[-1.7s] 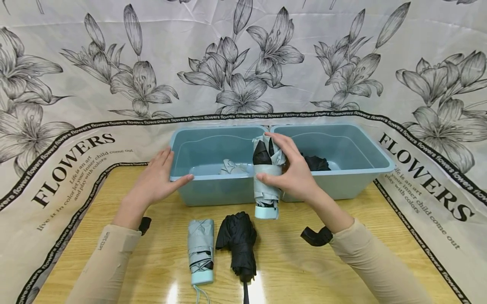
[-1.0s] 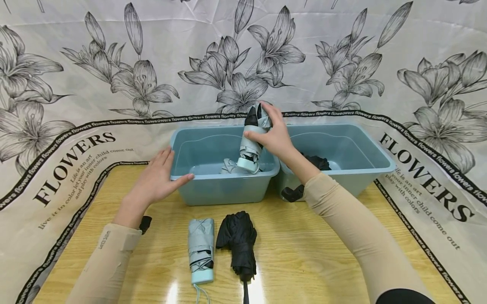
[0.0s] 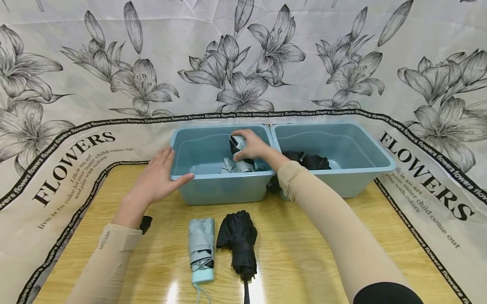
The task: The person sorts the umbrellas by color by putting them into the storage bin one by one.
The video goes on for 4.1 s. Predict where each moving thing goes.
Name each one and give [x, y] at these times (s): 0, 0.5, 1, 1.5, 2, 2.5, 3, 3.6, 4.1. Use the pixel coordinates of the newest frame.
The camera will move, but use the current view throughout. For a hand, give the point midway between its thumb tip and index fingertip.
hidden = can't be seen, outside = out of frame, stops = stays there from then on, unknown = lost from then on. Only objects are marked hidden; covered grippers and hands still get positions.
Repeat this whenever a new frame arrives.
right hand: [240, 146] [242, 154] [244, 158] [242, 159] [240, 160] [240, 152] [255, 159] [248, 212] [244, 227]

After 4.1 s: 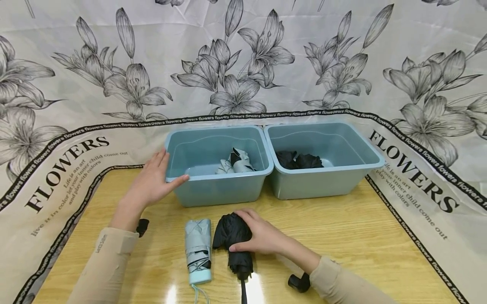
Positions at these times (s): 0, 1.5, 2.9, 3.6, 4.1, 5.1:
black folded umbrella: [236, 243] [249, 219] [337, 149] [351, 122] [339, 142] [325, 158]
right hand: [239, 227] [255, 204] [347, 137] [362, 112] [344, 133] [336, 156]

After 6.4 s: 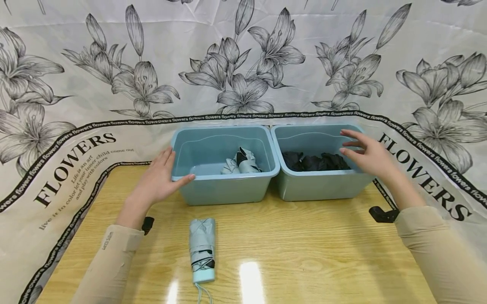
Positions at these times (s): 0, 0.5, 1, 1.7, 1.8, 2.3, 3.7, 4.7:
right hand: [346, 139] [326, 156] [278, 191] [221, 228] [216, 230] [206, 235] [200, 243] [213, 230]

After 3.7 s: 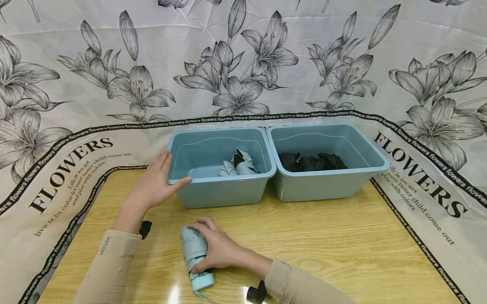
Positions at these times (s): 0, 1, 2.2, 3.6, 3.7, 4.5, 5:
light blue folded umbrella: [196, 256] [205, 244] [224, 164] [212, 161] [211, 164] [211, 171] [211, 172]
right hand: [197, 245] [209, 232] [231, 155] [216, 158] [215, 161] [220, 172] [218, 164]

